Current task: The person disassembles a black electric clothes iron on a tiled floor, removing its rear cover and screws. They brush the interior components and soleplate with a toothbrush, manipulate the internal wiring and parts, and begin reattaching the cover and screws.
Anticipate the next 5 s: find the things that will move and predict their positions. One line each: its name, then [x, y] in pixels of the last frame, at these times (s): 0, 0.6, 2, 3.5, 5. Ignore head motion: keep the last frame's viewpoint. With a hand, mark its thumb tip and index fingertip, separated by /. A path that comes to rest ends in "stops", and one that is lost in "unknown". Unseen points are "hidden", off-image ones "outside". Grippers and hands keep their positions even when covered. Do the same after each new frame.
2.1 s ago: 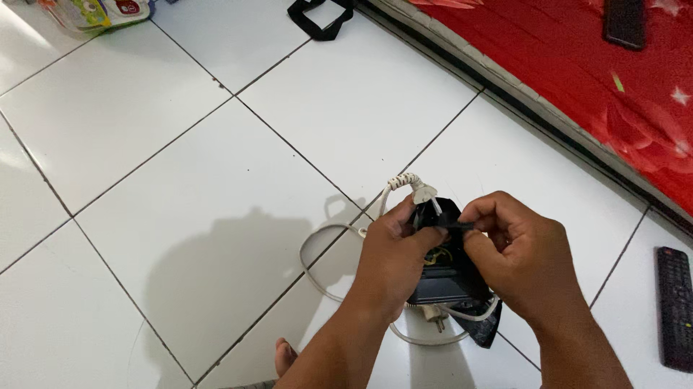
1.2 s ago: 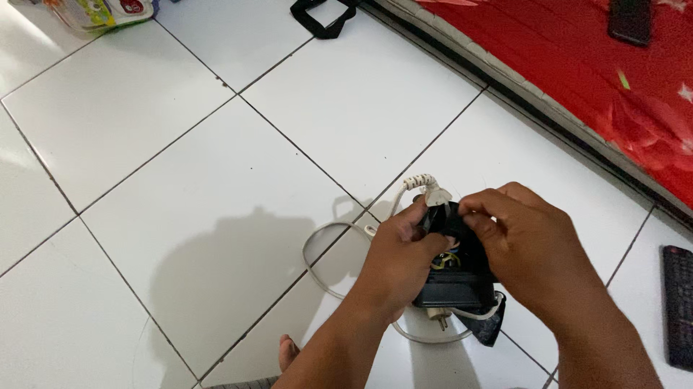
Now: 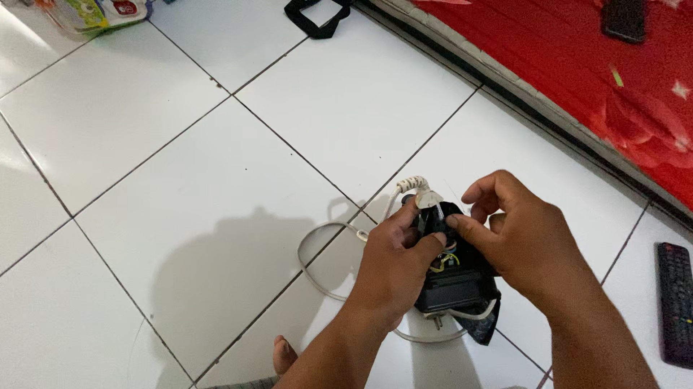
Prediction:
black electric clothes iron with white cord: [454, 267] [462, 272] [448, 281] [445, 266] [408, 265]
small black plastic cord clamp: [439, 219] [445, 227] [431, 231] [438, 227] [410, 227]
left hand: [441, 240]/[436, 206] [453, 246]/[445, 201] [436, 238]/[442, 225] [423, 220]/[429, 204] [394, 223]/[402, 205]
right hand: [453, 225]/[468, 209] [454, 222]/[453, 228] [436, 223]/[442, 214] [449, 235]/[453, 222] [422, 248]/[411, 221]

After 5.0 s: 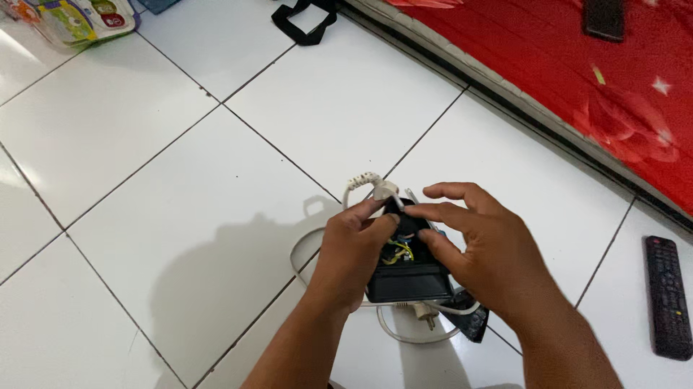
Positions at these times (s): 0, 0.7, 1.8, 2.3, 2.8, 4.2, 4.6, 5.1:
black electric clothes iron with white cord: [408, 259] [422, 257] [418, 250] [431, 250] [428, 252] [434, 265] [435, 271] [426, 279]
small black plastic cord clamp: [409, 221] [460, 187] [459, 236] hidden hidden hidden hidden hidden
left hand: [393, 218]/[401, 200] [411, 243]/[408, 199] [389, 244]/[391, 198] [409, 246]/[416, 197] [410, 247]/[403, 195] [413, 250]/[400, 209] [414, 252]/[401, 215] [409, 243]/[393, 227]
right hand: [422, 241]/[410, 215] [478, 195]/[472, 189] [479, 261]/[470, 260] [467, 220]/[464, 210] [434, 233]/[437, 231] [426, 233]/[450, 210] [429, 238]/[440, 222] [415, 247]/[422, 230]

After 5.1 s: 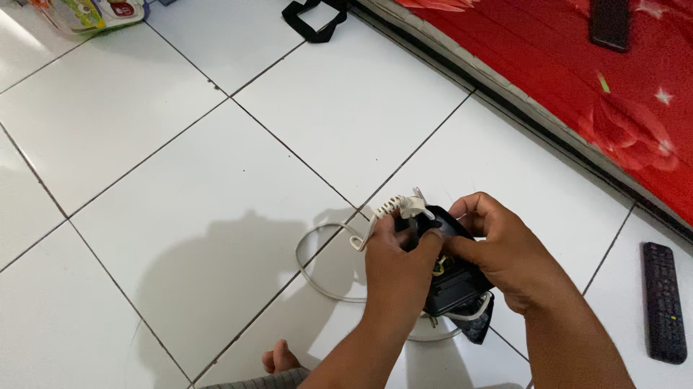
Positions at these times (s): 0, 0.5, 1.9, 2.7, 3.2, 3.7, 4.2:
black electric clothes iron with white cord: [450, 268] [451, 276] [431, 273] [424, 257] [429, 263] stops
small black plastic cord clamp: hidden hidden hidden [460, 235] [460, 233] [479, 211] [469, 201]
left hand: [437, 230]/[417, 216] [440, 240]/[420, 202] [435, 250]/[433, 247] [418, 232]/[422, 233] [429, 234]/[431, 237] stops
right hand: [439, 235]/[445, 219] [441, 225]/[437, 213] [424, 225]/[424, 219] [496, 211]/[490, 211] [458, 245]/[464, 233] [467, 221]/[477, 214] [460, 212]/[473, 198]

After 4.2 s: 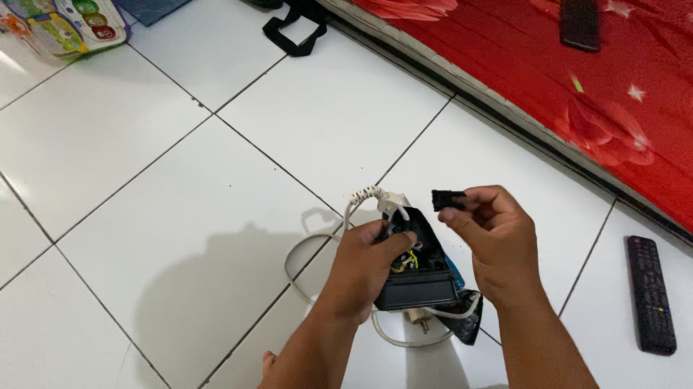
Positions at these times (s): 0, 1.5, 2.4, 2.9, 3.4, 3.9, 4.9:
small black plastic cord clamp: [447, 200] [414, 221] [402, 229] [402, 234] [401, 234] [401, 233] [398, 220]
left hand: [410, 235]/[415, 238] [410, 236]/[414, 241] [407, 251]/[412, 248] [409, 255]/[413, 252] [406, 255]/[415, 246] [410, 255]/[416, 248] [410, 246]/[414, 241]
right hand: [445, 212]/[457, 198] [422, 233]/[434, 217] [412, 242]/[415, 227] [411, 245]/[410, 224] [414, 241]/[417, 225] [414, 238]/[420, 225] [411, 227]/[419, 210]

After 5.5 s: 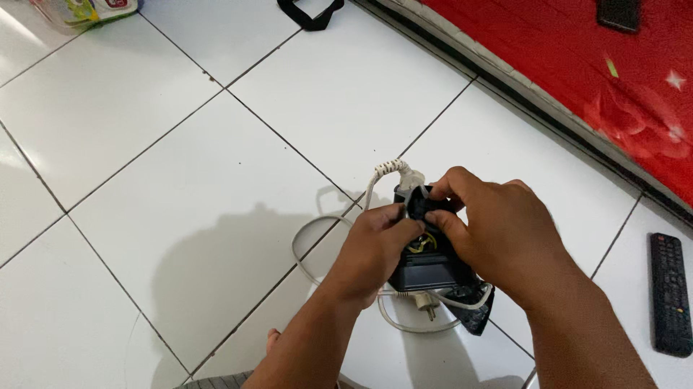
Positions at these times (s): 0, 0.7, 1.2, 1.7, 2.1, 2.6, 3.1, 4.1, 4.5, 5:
black electric clothes iron with white cord: [429, 246] [434, 243] [442, 243] [439, 245] [437, 242] [426, 247] [418, 255] [399, 270] [383, 264] [383, 264]
small black plastic cord clamp: [426, 203] [433, 206] [441, 209] [439, 208] [435, 206] [419, 207] [411, 212] [398, 227] [387, 225] [388, 224]
left hand: [421, 221]/[433, 223] [435, 244]/[440, 229] [434, 248]/[447, 226] [438, 239]/[446, 229] [418, 222]/[412, 218] [412, 228]/[401, 221] [408, 219]/[394, 222] [383, 215]/[376, 223] [371, 210]/[365, 200] [377, 218]/[383, 198]
right hand: [429, 220]/[441, 203] [438, 215]/[444, 209] [446, 212]/[449, 209] [444, 213]/[451, 207] [439, 217]/[447, 208] [421, 217]/[435, 205] [421, 222]/[444, 194] [407, 242]/[424, 229] [393, 243]/[410, 234] [397, 234]/[410, 232]

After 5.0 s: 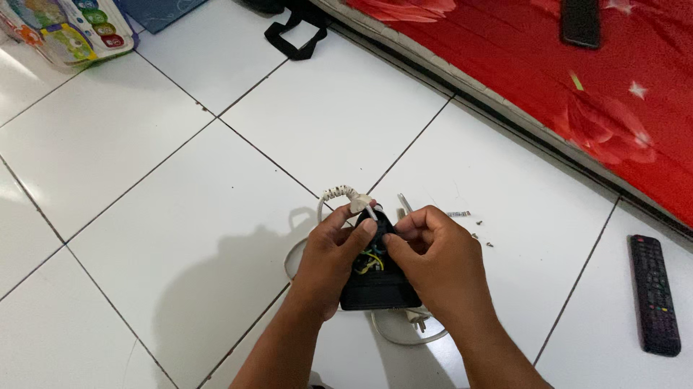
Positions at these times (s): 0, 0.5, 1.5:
left hand: [370, 225]/[374, 209] [375, 223]/[383, 210] [378, 224]/[388, 212]

